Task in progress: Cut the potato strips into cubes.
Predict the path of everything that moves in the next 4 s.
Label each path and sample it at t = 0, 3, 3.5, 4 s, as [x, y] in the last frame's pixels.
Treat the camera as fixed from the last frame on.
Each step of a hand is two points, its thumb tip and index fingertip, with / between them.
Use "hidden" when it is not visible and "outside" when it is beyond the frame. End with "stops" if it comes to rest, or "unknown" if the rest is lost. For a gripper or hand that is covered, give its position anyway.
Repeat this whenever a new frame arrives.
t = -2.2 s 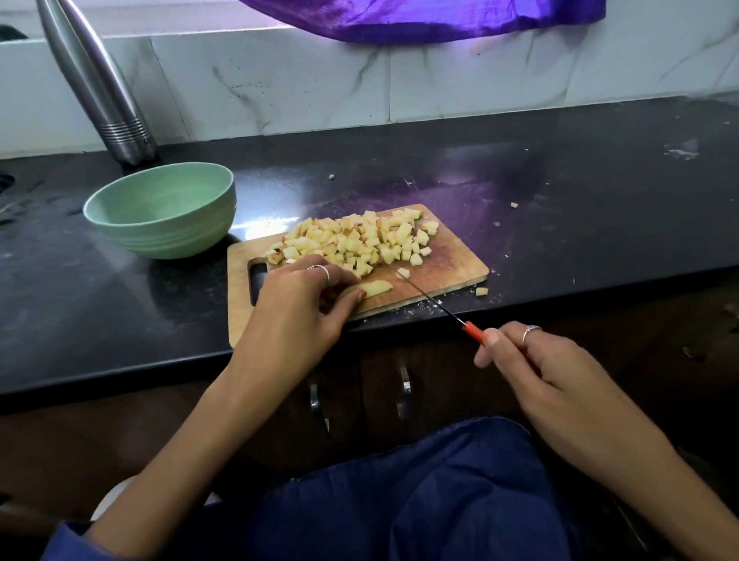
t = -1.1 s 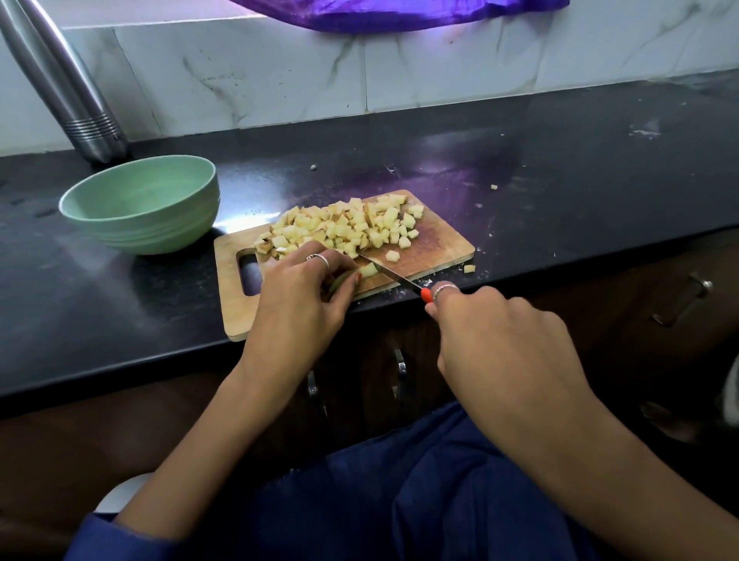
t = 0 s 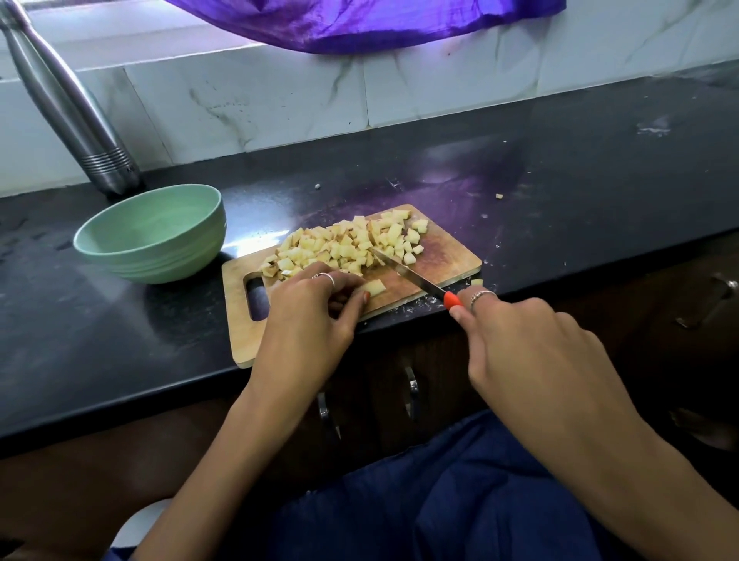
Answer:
knife with orange handle: [448, 298] [433, 310] [426, 311] [418, 312]
right hand: [447, 291]/[447, 284] [425, 333]/[414, 260] unknown

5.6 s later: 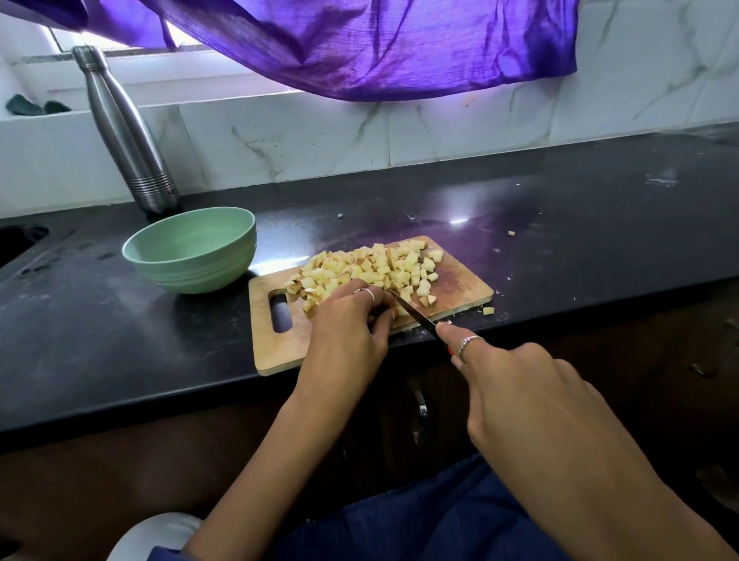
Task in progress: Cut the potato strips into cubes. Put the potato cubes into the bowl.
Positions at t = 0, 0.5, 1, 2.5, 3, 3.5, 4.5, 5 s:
knife with orange handle: hidden hidden [429, 331] [463, 310] [496, 313] [532, 263] [484, 255] [514, 317]
wooden cutting board: [368, 302] [368, 302] [368, 302] [368, 302] [368, 302] [368, 302] [372, 283] [377, 295]
left hand: [392, 305]/[397, 296] [389, 305]/[396, 299] [388, 304]/[392, 301] [336, 282]/[344, 264] [315, 292]/[314, 275] [305, 291]/[292, 273] [300, 280]/[278, 250] unknown

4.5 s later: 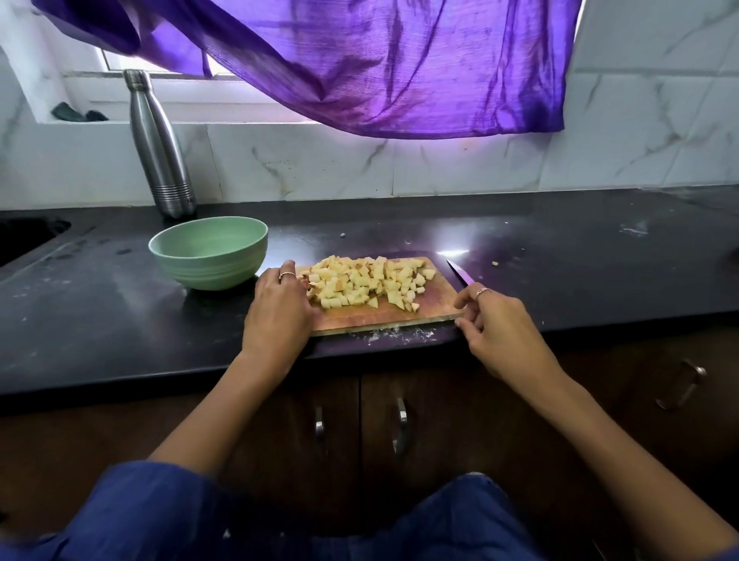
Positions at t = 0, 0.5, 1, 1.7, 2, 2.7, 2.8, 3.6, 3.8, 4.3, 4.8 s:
knife with orange handle: [471, 282] [493, 333] stops
wooden cutting board: [367, 296] [369, 312] stops
handful of potato cubes: hidden hidden hidden [330, 247] [328, 255] [329, 277] [328, 276] [341, 274] [339, 269] [339, 223] [310, 197]
right hand: [458, 318]/[454, 309] [401, 264]/[400, 249] [381, 290]/[371, 268] [316, 247]/[295, 240] [317, 249]/[292, 262] [313, 279]/[304, 274] [311, 276]/[304, 276] [316, 264]/[320, 277] [314, 259]/[318, 272] [310, 221]/[318, 232] [290, 172]/[294, 183]

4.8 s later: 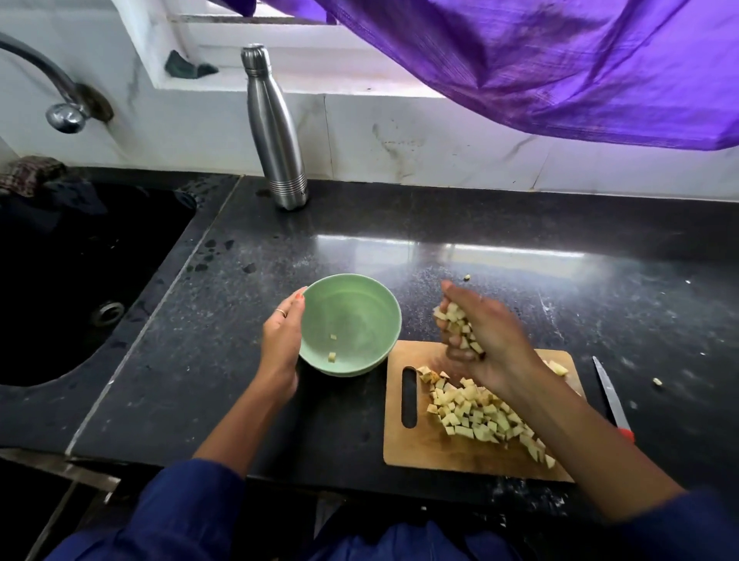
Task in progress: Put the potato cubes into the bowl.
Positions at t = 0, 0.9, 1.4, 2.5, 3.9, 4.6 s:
green bowl: [348, 325] [362, 318] stops
handful of potato cubes: [458, 326] [349, 338] [358, 332] [358, 333] [358, 334] hidden
handful of potato cubes: hidden [529, 376] [529, 376] [500, 376] [499, 348] [363, 319]
left hand: [302, 298]/[312, 290] [320, 287]/[333, 280] [320, 287]/[332, 279] [318, 289]/[331, 281] [314, 287]/[332, 281] [311, 284]/[332, 288]
right hand: [439, 287]/[444, 308] [344, 308]/[347, 302] [419, 328]/[413, 312] [480, 386]/[474, 353] [487, 309]/[485, 332] [348, 302]/[344, 306]

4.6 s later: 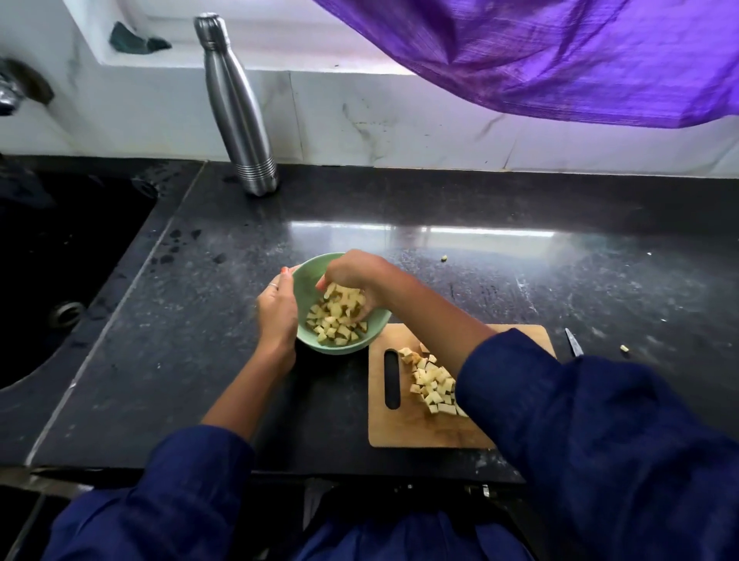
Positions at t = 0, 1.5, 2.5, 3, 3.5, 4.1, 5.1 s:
handful of potato cubes: hidden [477, 359] [464, 369] [471, 340] [357, 276] [335, 302] hidden
left hand: [286, 270]/[308, 273] [292, 270]/[311, 273] [291, 269]/[311, 276] [290, 269]/[311, 273] [286, 268]/[304, 263] [281, 258]/[303, 259] [292, 259]/[315, 264]
right hand: [325, 286]/[321, 290] [463, 391]/[478, 325] [446, 356]/[446, 356] [444, 328]/[448, 347] [332, 251]/[338, 266] [317, 273]/[327, 265] [450, 311]/[447, 306]

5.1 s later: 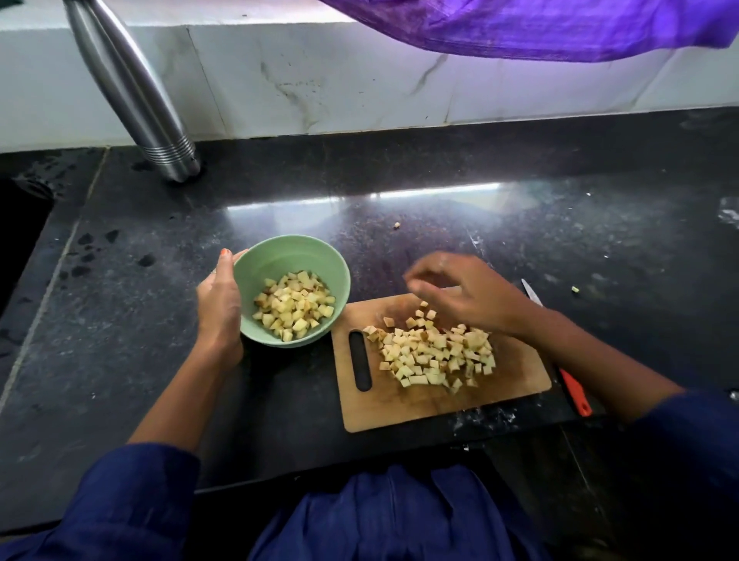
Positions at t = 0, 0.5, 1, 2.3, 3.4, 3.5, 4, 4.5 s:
handful of potato cubes: [413, 353] [424, 349] [410, 354] [417, 282] [291, 292] [290, 298] hidden hidden
left hand: [228, 251]/[256, 252] [228, 252]/[256, 256] [228, 253]/[256, 259] [225, 254]/[251, 256] [221, 252]/[253, 257] [223, 253]/[253, 257] [224, 251]/[256, 258] [224, 252]/[253, 267]
right hand: [408, 282]/[405, 276] [421, 388]/[423, 305] [396, 370]/[390, 343] [382, 256]/[392, 285] [284, 266]/[267, 271] [286, 262]/[276, 261] [267, 235]/[278, 255] [441, 382]/[439, 305]

